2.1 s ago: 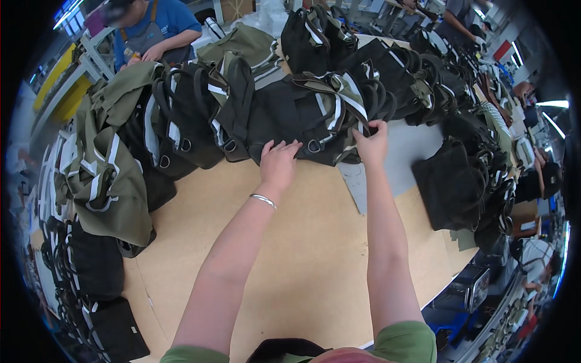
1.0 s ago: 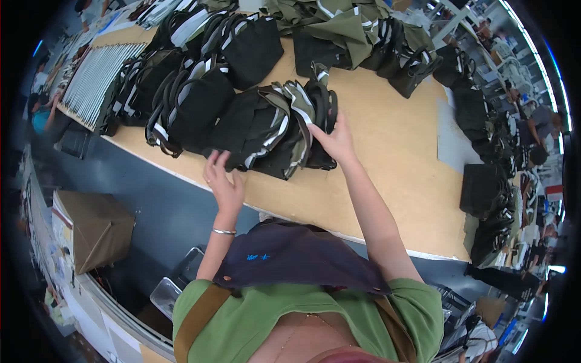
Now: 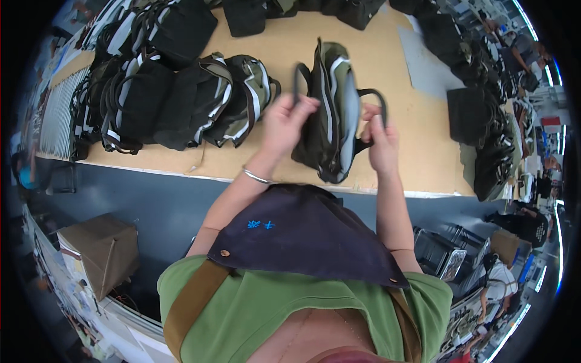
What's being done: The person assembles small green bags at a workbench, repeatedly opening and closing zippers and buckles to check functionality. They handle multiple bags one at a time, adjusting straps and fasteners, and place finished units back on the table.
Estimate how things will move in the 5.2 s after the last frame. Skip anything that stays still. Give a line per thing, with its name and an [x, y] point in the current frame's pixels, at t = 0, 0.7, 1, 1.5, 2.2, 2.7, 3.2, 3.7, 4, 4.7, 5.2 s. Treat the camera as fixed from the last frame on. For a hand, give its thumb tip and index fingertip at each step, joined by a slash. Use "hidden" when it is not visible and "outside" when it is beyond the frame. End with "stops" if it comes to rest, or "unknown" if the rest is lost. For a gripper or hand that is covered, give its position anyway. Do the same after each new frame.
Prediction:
dark green handbag with olive lining: [329, 116] [338, 116] [327, 116] [317, 117] [315, 116] [319, 117] [322, 117] stops
left hand: [304, 104]/[306, 102] [338, 147]/[345, 145] [306, 139]/[307, 141] [299, 140]/[306, 140] [298, 134]/[299, 127] [316, 140]/[308, 132] [324, 148]/[325, 138] [333, 154]/[331, 143] [334, 158]/[332, 150] [330, 131]/[325, 134] [323, 107]/[322, 103]
right hand: [379, 116]/[368, 108] [357, 117]/[353, 115] [340, 138]/[329, 133] [339, 141]/[328, 135] [336, 136]/[339, 131] [344, 124]/[344, 124] [342, 139]/[337, 135] [349, 135]/[342, 130] [346, 132]/[341, 127] [353, 137]/[353, 134] [350, 140]/[356, 133]

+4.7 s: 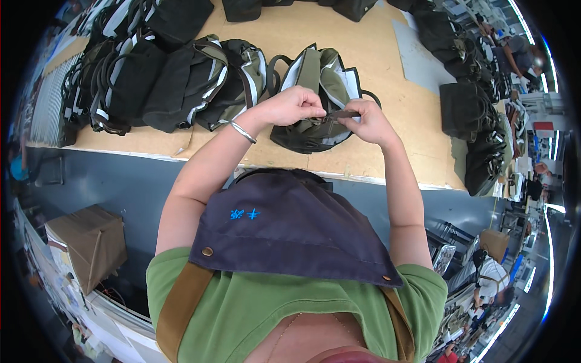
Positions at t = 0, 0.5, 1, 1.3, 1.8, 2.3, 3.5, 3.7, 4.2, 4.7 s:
dark green handbag with olive lining: [316, 102] [317, 101] [317, 98] [320, 127] [319, 122] [317, 125] [319, 126] [318, 127] stops
left hand: [323, 112]/[317, 116] [316, 89]/[315, 85] [329, 152]/[328, 144] [333, 131]/[337, 124] [323, 131]/[323, 121] [318, 136]/[311, 128] [323, 132]/[315, 128] stops
right hand: [345, 121]/[346, 117] [342, 123]/[348, 117] [330, 112]/[334, 113] [338, 112]/[337, 112] [339, 113]/[338, 113] [340, 121]/[329, 117] [350, 119]/[335, 122] stops

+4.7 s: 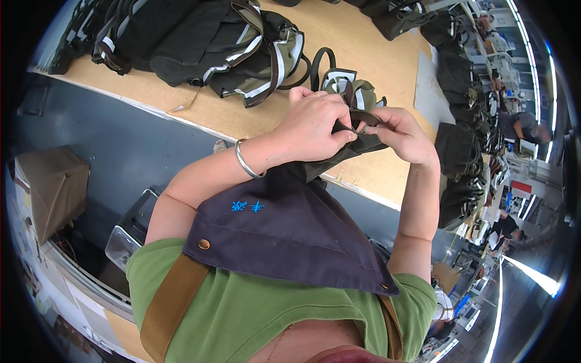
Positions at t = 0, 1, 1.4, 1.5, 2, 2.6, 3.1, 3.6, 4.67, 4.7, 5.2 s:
dark green handbag with olive lining: [340, 132] [338, 133] [342, 128] [342, 131] [341, 129] [342, 136] [344, 132] [342, 135] [339, 137] [338, 137] [359, 133]
left hand: [348, 138]/[341, 130] [342, 140]/[343, 128] [356, 134]/[352, 129] [353, 130]/[350, 123] [368, 112]/[367, 108] [369, 119]/[371, 116] [367, 141]/[362, 130] [367, 140]/[357, 136] [372, 125]/[367, 123] [371, 125]/[367, 123] [317, 101]/[337, 104]
right hand: [372, 133]/[359, 127] [359, 137]/[356, 130] [365, 134]/[365, 124] [364, 136]/[367, 122] [374, 128]/[381, 123] [374, 128]/[384, 113] [377, 132]/[389, 112] [376, 135]/[384, 114] [375, 139]/[380, 111] [375, 139]/[381, 111] [386, 170]/[395, 153]

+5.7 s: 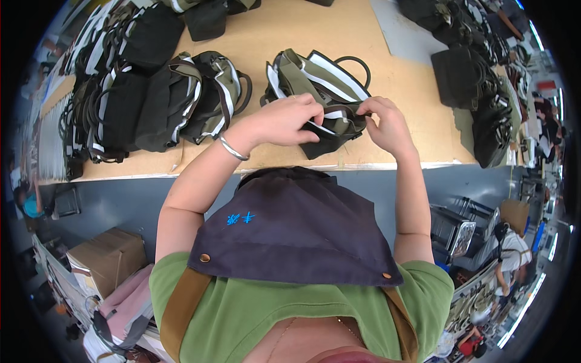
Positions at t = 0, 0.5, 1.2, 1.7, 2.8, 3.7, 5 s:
dark green handbag with olive lining: [320, 104] [320, 103] [329, 124] [324, 129] [325, 129] [326, 129] [322, 124]
left hand: [314, 135]/[316, 121] [325, 119]/[333, 120] [321, 120]/[323, 117] [314, 134]/[313, 115] [315, 126]/[311, 111] [313, 126]/[310, 114] [317, 117]/[311, 114]
right hand: [370, 118]/[364, 114] [345, 130]/[347, 128] [335, 121]/[334, 117] [334, 128]/[333, 122] [335, 127]/[329, 122] [334, 132]/[328, 129] [332, 114]/[329, 112]

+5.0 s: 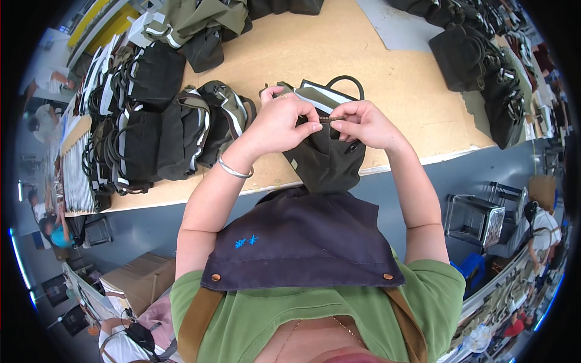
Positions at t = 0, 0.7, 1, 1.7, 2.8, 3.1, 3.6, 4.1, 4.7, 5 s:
dark green handbag with olive lining: [323, 136] [322, 137] [326, 136] [325, 138] [315, 140] [312, 143] [298, 147] [296, 147] [323, 111] [328, 108]
left hand: [317, 130]/[311, 128] [317, 126]/[316, 120] [312, 128]/[311, 123] [313, 130]/[315, 124] [313, 139]/[318, 125] [314, 141]/[315, 134] [296, 136]/[299, 130] [287, 149]/[288, 146] [278, 156]/[275, 143] [310, 141]/[314, 124]
right hand: [331, 125]/[328, 123] [331, 128]/[330, 125] [325, 143]/[331, 135] [325, 144]/[329, 141] [345, 140]/[337, 131] [341, 137]/[336, 134] [324, 135]/[317, 134] [318, 150]/[311, 146] [344, 132]/[351, 118] [297, 113]/[309, 97]

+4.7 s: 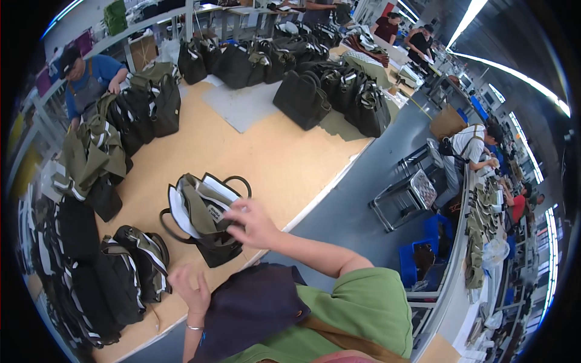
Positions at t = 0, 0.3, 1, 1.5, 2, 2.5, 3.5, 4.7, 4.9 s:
dark green handbag with olive lining: [207, 218] [211, 212] [195, 201] [230, 235] [211, 224] [207, 221] [202, 224] [205, 261] [208, 262]
left hand: [197, 269]/[188, 260] [214, 245]/[209, 230] [162, 231]/[137, 224] [215, 261]/[204, 257] [179, 236]/[172, 228] [182, 233]/[169, 223] [199, 240]/[193, 236] [207, 249]/[199, 244] [207, 250]/[200, 245]
right hand: [231, 224]/[230, 211] [192, 229]/[195, 210] [226, 207]/[232, 209] [237, 200]/[251, 206] [267, 200]/[260, 207] [224, 251]/[213, 235] [214, 217]/[208, 218] [207, 231]/[201, 234] [209, 229]/[204, 234]

